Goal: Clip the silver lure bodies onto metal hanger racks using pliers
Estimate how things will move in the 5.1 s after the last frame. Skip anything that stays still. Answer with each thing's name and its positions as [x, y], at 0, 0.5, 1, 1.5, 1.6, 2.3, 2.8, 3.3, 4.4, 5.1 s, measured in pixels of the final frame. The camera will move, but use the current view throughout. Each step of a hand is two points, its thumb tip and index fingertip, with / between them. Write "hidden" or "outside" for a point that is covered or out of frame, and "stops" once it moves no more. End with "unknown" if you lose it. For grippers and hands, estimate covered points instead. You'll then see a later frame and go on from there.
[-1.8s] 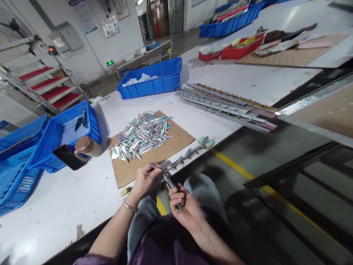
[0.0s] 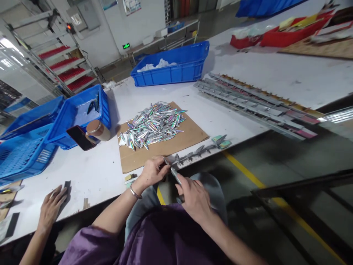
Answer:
metal pliers tool: [177, 179] [180, 183] [178, 181] [177, 189] [173, 188] [167, 188] [167, 186] [167, 183] [170, 185] [159, 191]
metal hanger rack with lures: [181, 161] [179, 162] [174, 165] stops
silver lure body: hidden hidden hidden [152, 154] [146, 152] [152, 163] [154, 165] [156, 165] [157, 168] [157, 168]
left hand: [169, 166]/[170, 166] [164, 166]/[168, 165] [173, 137]/[175, 138] [152, 154]/[152, 147] [151, 156]/[151, 156] [156, 164]/[156, 169] [161, 168]/[161, 170] [161, 170]/[161, 163] [149, 148]/[151, 149] [145, 168]/[147, 169]
right hand: [179, 184]/[175, 177] [176, 184]/[178, 177] [174, 183]/[177, 177] [180, 187]/[178, 187] [178, 186]/[176, 189] [166, 190]/[166, 183] [174, 183]/[165, 184] [172, 182]/[165, 192] [167, 188]/[168, 181] [162, 190]/[159, 188]

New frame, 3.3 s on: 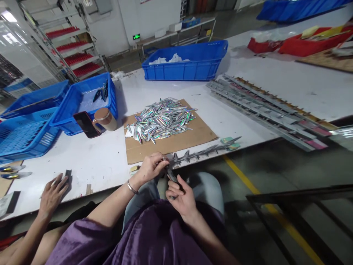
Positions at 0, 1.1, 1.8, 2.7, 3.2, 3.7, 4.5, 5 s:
metal pliers tool: [173, 177] [175, 179] [163, 184] [163, 184] [163, 180] [164, 183] [169, 178] [174, 188]
silver lure body: hidden hidden [149, 157] [156, 162] [155, 162] [156, 163] [160, 160] [160, 160]
left hand: [168, 164]/[169, 157] [156, 141]/[158, 142] [153, 160]/[154, 162] [158, 165]/[159, 167] [158, 165]/[159, 166] [159, 166]/[159, 166] [168, 138]/[168, 136] [167, 148]/[177, 145]
right hand: [178, 176]/[170, 185] [172, 181]/[173, 175] [167, 183]/[163, 181] [170, 180]/[162, 180] [169, 177]/[161, 180] [162, 185]/[160, 176] [166, 179]/[165, 174] [170, 188]/[170, 183]

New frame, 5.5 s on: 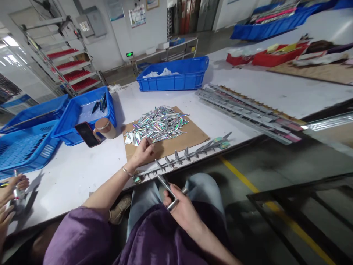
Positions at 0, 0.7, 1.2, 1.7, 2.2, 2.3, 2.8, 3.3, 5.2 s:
metal pliers tool: [168, 190] [158, 184] [159, 187] [160, 190] [163, 186] [162, 188] [164, 183] [161, 184] hidden
silver lure body: [149, 144] [148, 166] [149, 165] [150, 166] stops
left hand: [156, 144]/[154, 145] [151, 167]/[152, 169] [153, 168]/[153, 169] [154, 168]/[154, 170] [156, 170]/[156, 171] [155, 170]/[156, 171] [155, 170]/[154, 171] [154, 170]/[154, 170] [135, 135]/[139, 131]
right hand: [171, 185]/[170, 187] [158, 189]/[156, 180] [158, 190]/[158, 179] [158, 191]/[157, 180] [167, 181]/[159, 185] [161, 188]/[161, 184] [164, 185]/[161, 183] [165, 182]/[159, 185] unknown

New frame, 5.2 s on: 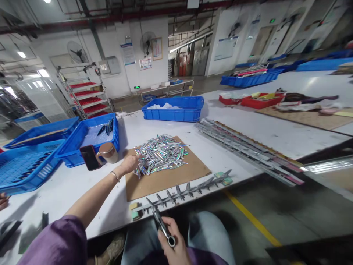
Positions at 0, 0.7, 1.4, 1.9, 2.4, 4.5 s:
metal pliers tool: hidden [152, 228] [149, 229] [151, 232] [151, 224] outside
metal hanger rack with lures: [182, 194] [182, 194] [184, 197] [185, 196] [185, 198] [277, 207]
silver lure body: [179, 191] [179, 191] [181, 192] [182, 190] [181, 190] [251, 185]
silver lure body: [169, 195] [169, 195] [171, 196] [172, 195] [172, 195] [233, 184]
silver lure body: [160, 199] [160, 199] [162, 199] [163, 198] [162, 198] [217, 182]
silver lure body: [150, 202] [150, 202] [152, 202] [153, 202] [152, 202] [205, 183]
silver lure body: [137, 155] [134, 187] [138, 202] [143, 201] [142, 203] [195, 184]
left hand: [137, 161]/[141, 158] [136, 189]/[136, 190] [141, 206]/[142, 207] [146, 210]/[147, 210] [145, 209]/[145, 208] [217, 209]/[206, 205]

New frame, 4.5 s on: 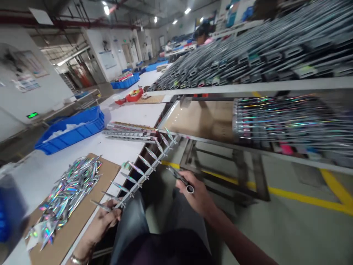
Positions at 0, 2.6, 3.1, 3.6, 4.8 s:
metal pliers tool: [181, 179] hidden hidden hidden [127, 154]
metal hanger rack with lures: [145, 177] [228, 118] [232, 124] hidden hidden
pile of silver lure bodies: [69, 193] [69, 193] [69, 193] [69, 193] [86, 201]
left hand: [120, 212]/[121, 211] [226, 134]/[221, 127] [214, 177]/[217, 169] [84, 237]/[87, 222] [78, 177]/[83, 174]

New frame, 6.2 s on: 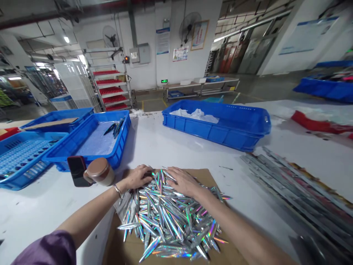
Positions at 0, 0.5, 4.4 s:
pile of silver lure bodies: [170, 213] [167, 210] [163, 211]
left hand: [153, 179]/[154, 171] [151, 169]/[154, 166] outside/[132, 258]
right hand: [168, 181]/[164, 171] [187, 184]/[183, 172] outside

